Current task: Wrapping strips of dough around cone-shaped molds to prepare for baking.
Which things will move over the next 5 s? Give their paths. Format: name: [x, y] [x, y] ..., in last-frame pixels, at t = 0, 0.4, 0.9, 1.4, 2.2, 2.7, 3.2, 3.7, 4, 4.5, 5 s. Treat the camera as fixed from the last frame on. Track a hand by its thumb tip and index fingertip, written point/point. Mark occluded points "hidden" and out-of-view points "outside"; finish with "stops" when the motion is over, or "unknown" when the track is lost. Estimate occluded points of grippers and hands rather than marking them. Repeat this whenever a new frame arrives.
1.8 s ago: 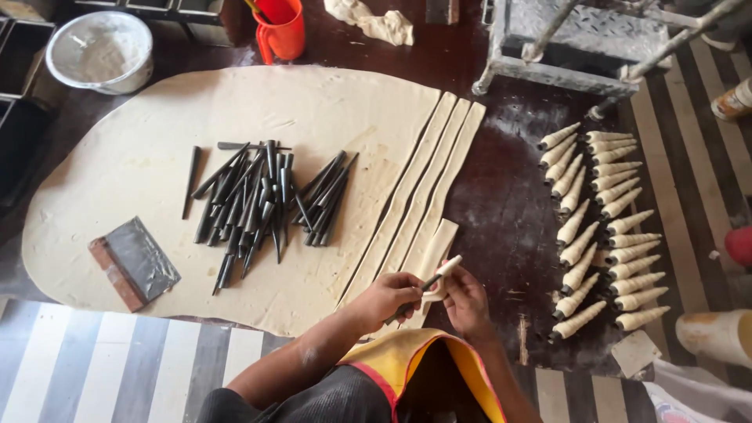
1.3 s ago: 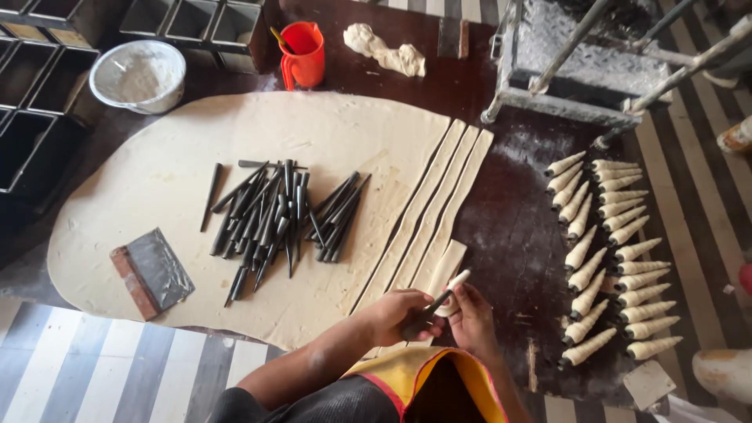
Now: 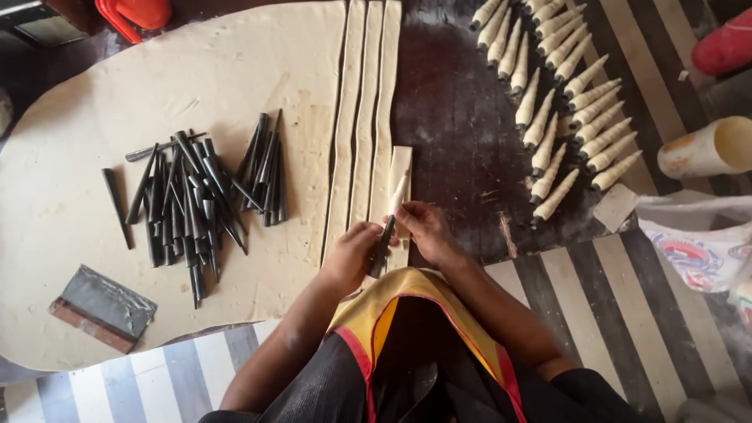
dark metal cone mold: [387, 233] [388, 219] [400, 216] [408, 217] [417, 213] [418, 214] [424, 210] [427, 213] [430, 213] [431, 208] [427, 203]
dough strip: [398, 200] [401, 202] [410, 207] [420, 208] [425, 210] [426, 211] [429, 208] [430, 211] [432, 212] [432, 207] [429, 201]
left hand: [374, 229]/[382, 228] [380, 236]/[373, 229] [383, 235]/[380, 233] [379, 233]/[382, 238] [371, 225]/[375, 227] [372, 220]/[378, 224] [381, 221]/[383, 223] [387, 226]/[386, 222] [389, 226]/[387, 221] [387, 222]/[387, 220] [386, 219]/[386, 221]
right hand: [401, 210]/[392, 213] [398, 215]/[390, 219] [408, 213]/[394, 211] [417, 218]/[405, 208] [409, 224]/[401, 212] [406, 224]/[399, 210] [407, 225]/[401, 210] [404, 227]/[399, 210] stops

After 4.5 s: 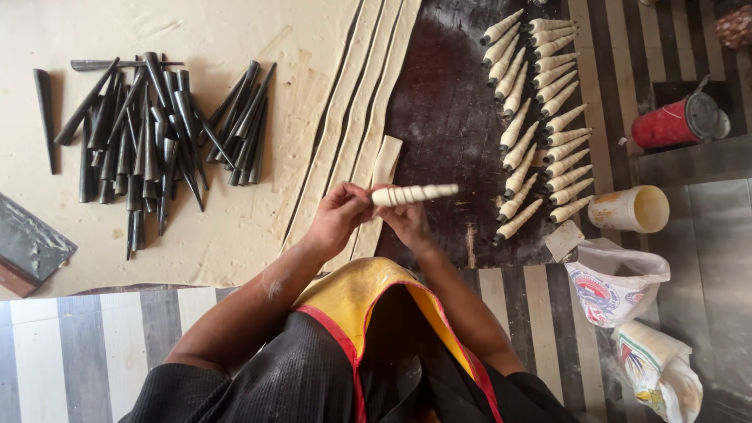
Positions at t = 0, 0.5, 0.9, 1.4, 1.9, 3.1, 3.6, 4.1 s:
dark metal cone mold: [410, 195] [409, 189] [408, 179] [405, 173] [406, 177] [417, 187] [459, 228] [451, 205]
dough strip: [412, 194] [411, 188] [410, 177] [407, 173] [407, 177] [421, 185] [462, 227] [452, 204]
left hand: [362, 197]/[363, 195] [363, 195]/[362, 196] [359, 195]/[356, 187] [351, 189]/[349, 186] [353, 193]/[347, 184] [402, 207]/[393, 184] [429, 241]/[435, 223] [436, 229]/[436, 211]
right hand: [379, 207]/[376, 187] [376, 206]/[370, 192] [372, 198]/[368, 185] [365, 196]/[361, 188] [365, 197]/[363, 186] [391, 207]/[387, 205] [421, 251]/[422, 237] [444, 252]/[443, 243]

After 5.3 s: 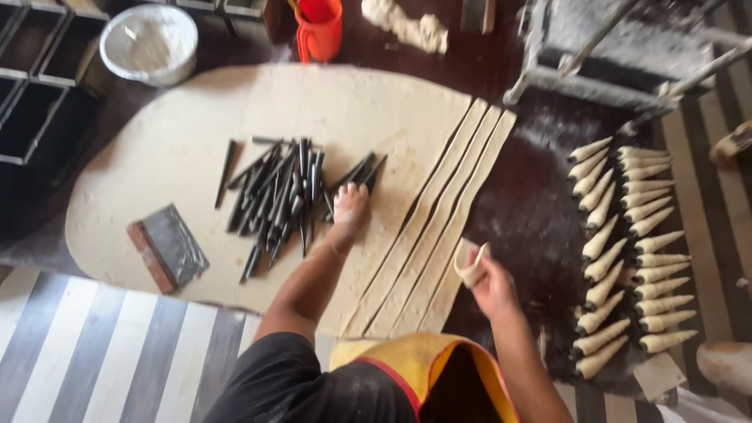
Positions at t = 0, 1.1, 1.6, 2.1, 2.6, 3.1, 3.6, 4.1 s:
dark metal cone mold: [368, 177] [470, 288] [459, 288] [464, 316] [455, 315] [436, 324] [456, 318] [450, 330]
dough strip: [471, 262] [463, 317] [499, 334] [518, 350] [515, 348] [515, 338] [520, 331] [520, 328]
left hand: [361, 197]/[361, 190] [455, 312]/[450, 307] [453, 317]/[450, 313] [443, 322]/[453, 307] [445, 325]/[449, 313] [432, 320]/[440, 319] [437, 328]/[445, 328] [444, 330]/[456, 344]
right hand: [486, 256]/[478, 250] [443, 320]/[444, 315] [447, 325]/[439, 322] [485, 320]/[480, 310] [484, 317]/[475, 310] [487, 314]/[479, 306] [493, 319]/[485, 299] [489, 319]/[490, 292]

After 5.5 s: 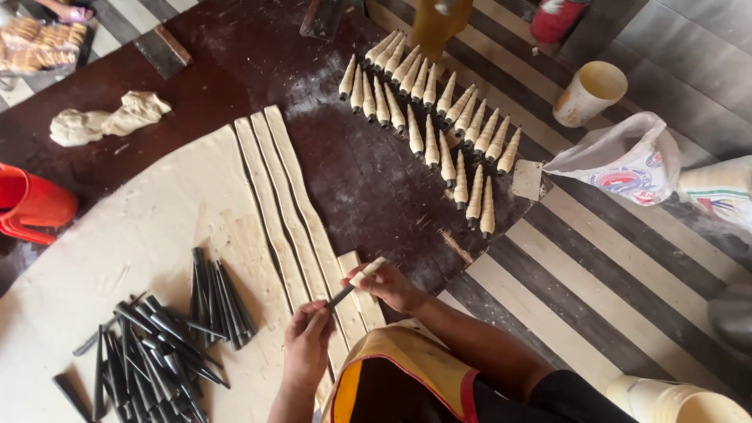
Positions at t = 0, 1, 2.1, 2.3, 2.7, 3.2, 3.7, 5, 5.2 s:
dark metal cone mold: [350, 287] [361, 281] [367, 272] [365, 270] [364, 262] stops
dough strip: [365, 274] [370, 273] [372, 267] [371, 265] [367, 259] stops
left hand: [319, 308]/[323, 309] [325, 300]/[331, 299] [334, 295]/[338, 290] [334, 294]/[333, 290] [334, 291]/[338, 292] [333, 294]/[339, 294] [331, 294]/[339, 291] [332, 297]/[333, 295] [346, 301]/[336, 293]
right hand: [361, 282]/[350, 276] [360, 288]/[350, 279] [357, 288]/[347, 278] [356, 286]/[347, 272] [354, 287]/[345, 277] [351, 291]/[345, 273] stops

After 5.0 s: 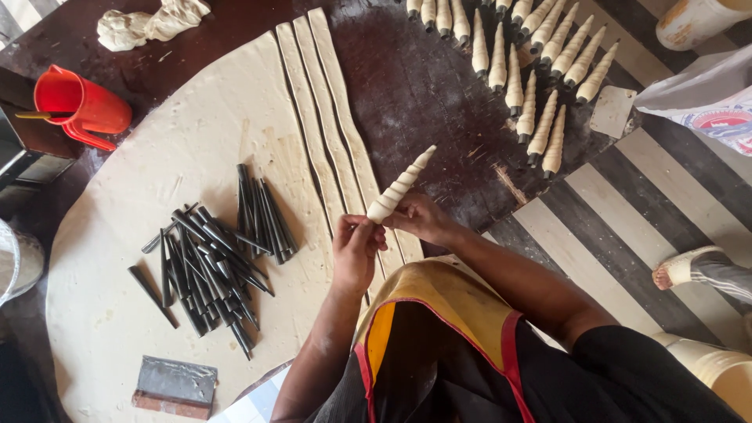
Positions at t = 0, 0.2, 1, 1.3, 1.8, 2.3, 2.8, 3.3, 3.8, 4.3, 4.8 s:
dark metal cone mold: [398, 188] [403, 188] [377, 191] [434, 174] [589, 136] stops
dough strip: [399, 186] [404, 186] [377, 191] [435, 172] [589, 136] stops
dark metal cone mold: hidden hidden hidden hidden hidden hidden [284, 200] [275, 195] [291, 193] [389, 194] [391, 205]
dough strip: hidden hidden hidden hidden [389, 199] [389, 199] [389, 199] [401, 185] [415, 185] stops
left hand: [365, 222]/[366, 221] [379, 228]/[369, 219] [370, 209]/[360, 199] [431, 199]/[412, 181] [567, 166]/[560, 144] [544, 154]/[536, 139] [407, 242]/[406, 237] [301, 223]/[287, 208] [318, 213]/[308, 202] [381, 214]/[378, 195] [388, 224]/[383, 207]
right hand: [385, 222]/[379, 216] [387, 222]/[382, 215] [382, 224]/[376, 202] [427, 207]/[417, 205] [559, 186]/[556, 171] [577, 150]/[571, 139] [453, 176]/[447, 175] [406, 184]/[409, 178] [422, 172]/[410, 171] [417, 179]/[410, 171] [415, 181]/[409, 177]

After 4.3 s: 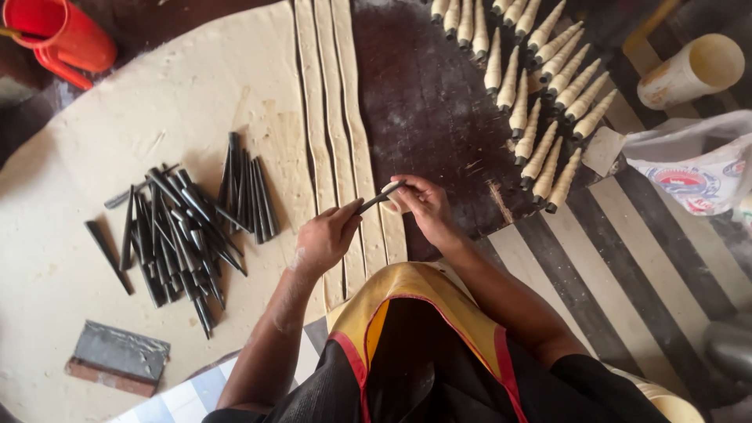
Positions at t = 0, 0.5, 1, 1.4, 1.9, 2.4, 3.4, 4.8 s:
dark metal cone mold: [374, 201] [374, 213] [375, 235] [382, 232] [367, 207] [372, 226] [376, 242] [348, 184]
dough strip: [394, 197] [395, 195] [398, 193] [402, 197] [399, 210] [395, 221] [399, 205] [402, 178]
left hand: [360, 219]/[360, 199] [365, 231]/[362, 213] [365, 234]/[382, 230] [375, 238]/[390, 235] [357, 229]/[361, 219] [363, 236]/[363, 225] [365, 241]/[382, 240] [374, 209]/[363, 204]
right hand: [400, 190]/[393, 181] [398, 192]/[393, 186] [405, 185]/[398, 180] [408, 191]/[399, 186] [405, 194]/[397, 190] [403, 205]/[395, 204] [405, 196]/[394, 188] [414, 165]/[398, 155]

